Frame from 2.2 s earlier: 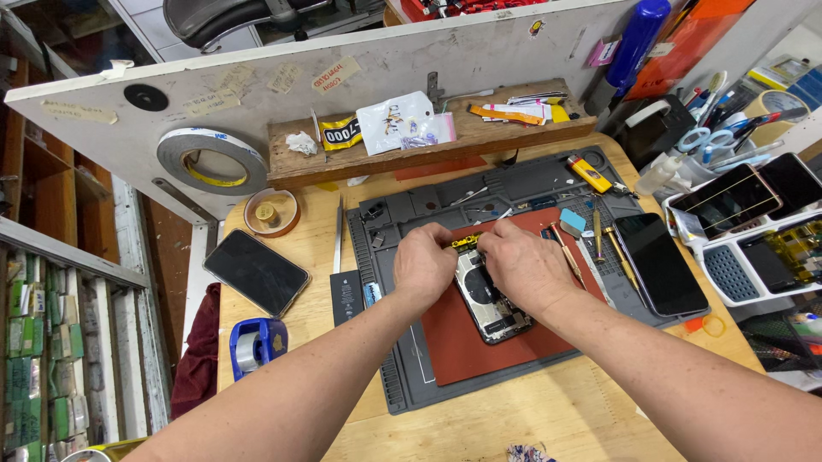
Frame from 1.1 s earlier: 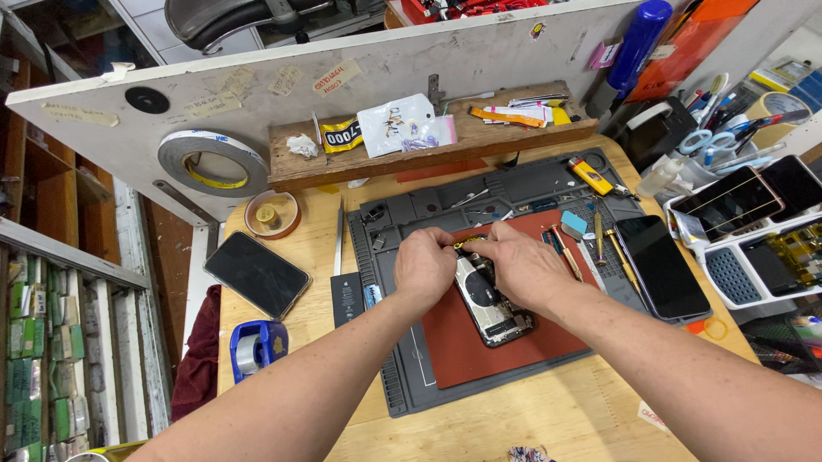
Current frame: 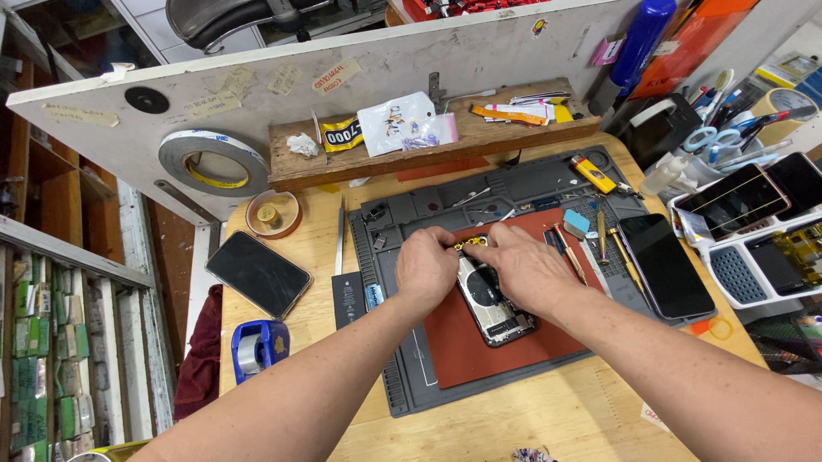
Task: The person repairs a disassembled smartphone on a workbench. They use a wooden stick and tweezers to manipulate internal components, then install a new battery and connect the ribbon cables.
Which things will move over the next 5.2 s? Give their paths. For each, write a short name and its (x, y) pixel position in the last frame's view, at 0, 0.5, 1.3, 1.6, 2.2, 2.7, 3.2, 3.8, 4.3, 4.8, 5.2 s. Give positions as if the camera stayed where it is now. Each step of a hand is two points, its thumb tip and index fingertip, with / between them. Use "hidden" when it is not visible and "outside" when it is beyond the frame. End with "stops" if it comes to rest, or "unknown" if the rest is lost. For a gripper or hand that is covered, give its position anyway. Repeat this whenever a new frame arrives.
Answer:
left hand: (450, 250)/(451, 242) (451, 250)/(451, 242) (450, 249)/(452, 241) (457, 253)/(458, 245) (456, 262)/(456, 257) (458, 267)/(455, 259) (458, 269)/(454, 260) (460, 246)/(457, 245) (476, 269)/(480, 256) (479, 280)/(485, 261) (494, 267)/(479, 262)
right hand: (506, 267)/(468, 249) (501, 260)/(468, 247) (499, 265)/(466, 248) (497, 270)/(472, 246) (491, 233)/(489, 226) (486, 239)/(484, 230) (488, 235)/(485, 232) (485, 235)/(487, 231) (508, 261)/(510, 254) (507, 281)/(502, 263) (510, 267)/(509, 255)

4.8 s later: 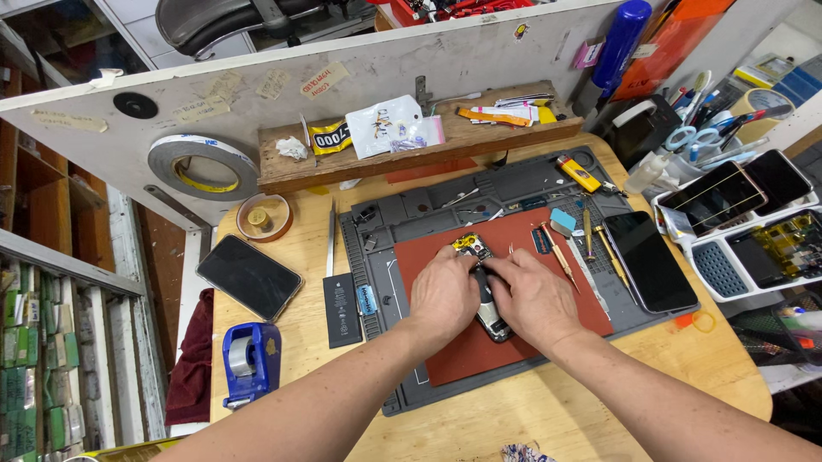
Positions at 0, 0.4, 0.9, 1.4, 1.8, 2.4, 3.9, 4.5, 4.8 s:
slim copper-colored stick tool: (560, 255) (560, 255) (560, 255) (560, 255) (563, 255) (551, 211) (552, 227) stops
left hand: (467, 279)/(474, 261) (482, 266)/(468, 262) (478, 269)/(469, 255) (482, 258)/(477, 256) (484, 257)/(472, 258) (484, 258)/(475, 260) (477, 251)/(470, 257) stops
right hand: (495, 280)/(490, 262) (498, 266)/(497, 254) (493, 262)/(493, 250) (490, 250)/(492, 248) (551, 242)/(563, 238) (511, 224)/(512, 219) (504, 235)/(506, 235) stops

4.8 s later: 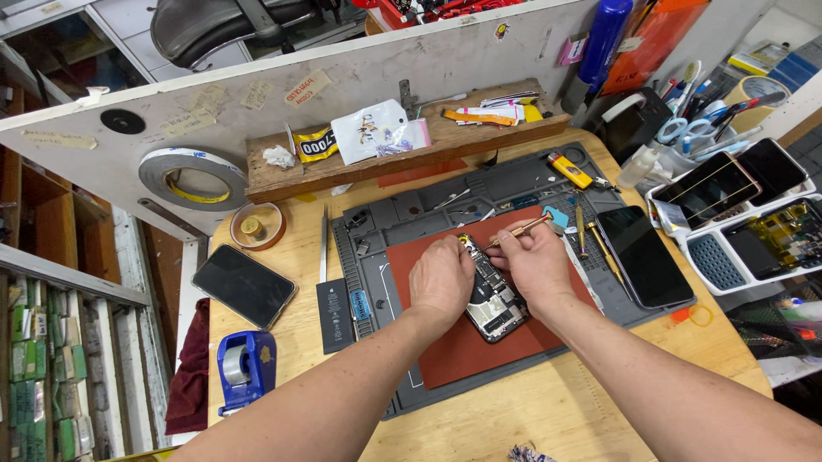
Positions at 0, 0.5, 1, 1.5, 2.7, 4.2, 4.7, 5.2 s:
slim copper-colored stick tool: (519, 231) (516, 231) (522, 232) (517, 232) (515, 232) (518, 231) (544, 233) (528, 235)
right hand: (500, 233)/(502, 232) (496, 236)/(500, 234) (503, 235)/(504, 235) (499, 236)/(500, 236) (496, 236)/(497, 235) (498, 236)/(500, 236) (526, 243)/(542, 244) (486, 279)/(477, 262)

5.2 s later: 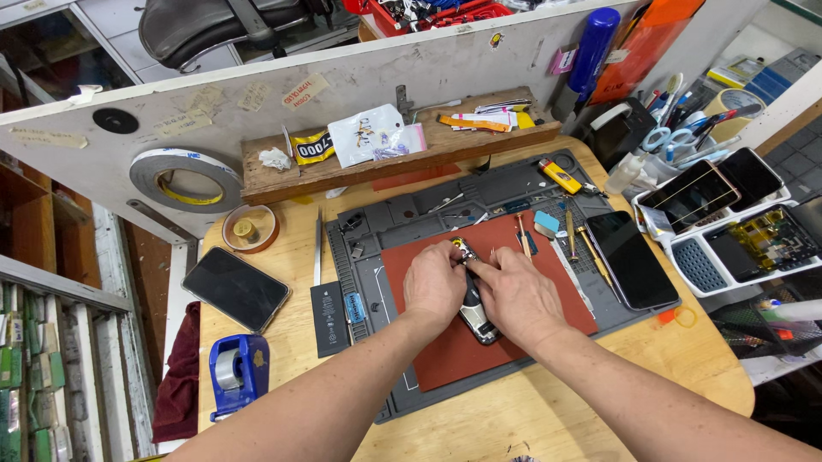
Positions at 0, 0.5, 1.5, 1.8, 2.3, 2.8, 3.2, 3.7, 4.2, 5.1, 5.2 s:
left hand: (457, 267)/(457, 260) (457, 265)/(456, 258) (455, 261)/(455, 256) (457, 266)/(463, 255) (457, 269)/(465, 258) (444, 286)/(437, 278) (464, 290)/(460, 274) (471, 297)/(463, 276) (465, 290)/(462, 268) (470, 296)/(469, 268) (468, 297)/(468, 266)
right hand: (480, 282)/(471, 265) (481, 285)/(478, 262) (482, 287)/(477, 258) (487, 282)/(480, 259) (491, 283)/(472, 263) (487, 281)/(475, 270) (491, 274)/(486, 254) (471, 269)/(488, 267) stops

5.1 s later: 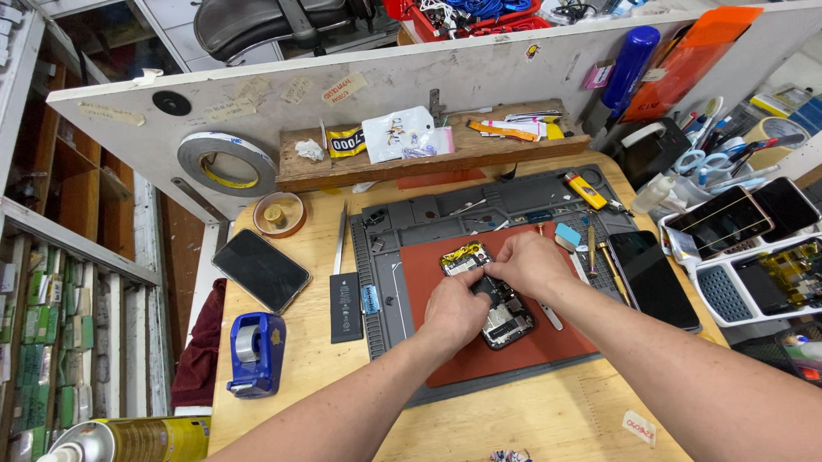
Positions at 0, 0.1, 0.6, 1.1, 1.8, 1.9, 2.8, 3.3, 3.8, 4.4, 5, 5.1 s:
opened smartphone chassis: (489, 295) (489, 295) (488, 294) (488, 294) (488, 296) (488, 296) (465, 295) (466, 290) stops
small black phone component with flex cable: (375, 219) (375, 219) (375, 219) (375, 219) (375, 219) (375, 219) (375, 219) (375, 219) (384, 213) (443, 245) (461, 231) (467, 234)
left hand: (484, 298)/(485, 271) (482, 299)/(484, 269) (481, 294)/(487, 275) (481, 295)/(489, 276) (482, 296)/(488, 278) (482, 296)/(488, 277) (442, 284)/(435, 283) (355, 224)/(354, 209) (373, 226)/(372, 225) (449, 253)/(448, 255) (453, 249)/(456, 235) (456, 249)/(459, 236)
right hand: (489, 270)/(505, 271) (490, 270)/(504, 271) (489, 267)/(502, 272) (489, 272)/(503, 269) (489, 274)/(500, 271) (489, 275)/(500, 271) (499, 289)/(492, 280) (494, 278)/(491, 268) (495, 275)/(493, 268) (460, 245)/(452, 248) (495, 248)/(493, 249) (491, 253)/(492, 252)

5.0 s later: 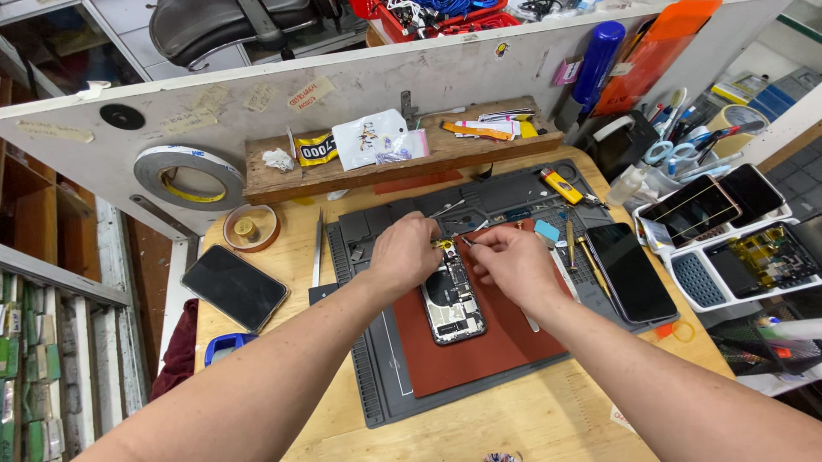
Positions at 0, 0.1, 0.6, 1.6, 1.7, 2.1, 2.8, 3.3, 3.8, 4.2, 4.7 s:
left hand: (433, 253)/(435, 238) (436, 253)/(439, 239) (433, 251)/(437, 238) (448, 246)/(447, 243) (445, 247)/(446, 244) (447, 241)/(447, 237) (445, 229)/(443, 232) (446, 231)/(446, 234) (452, 243)/(445, 238) (452, 248)/(444, 239) (449, 234)/(447, 234)
right hand: (475, 249)/(473, 250) (472, 255)/(472, 253) (464, 253)/(462, 249) (489, 242)/(489, 246) (490, 242)/(489, 246) (490, 244)/(489, 249) (458, 253)/(460, 251) (455, 257)/(459, 253) (448, 276)/(460, 263) (462, 260)/(466, 252) (455, 273)/(457, 257)

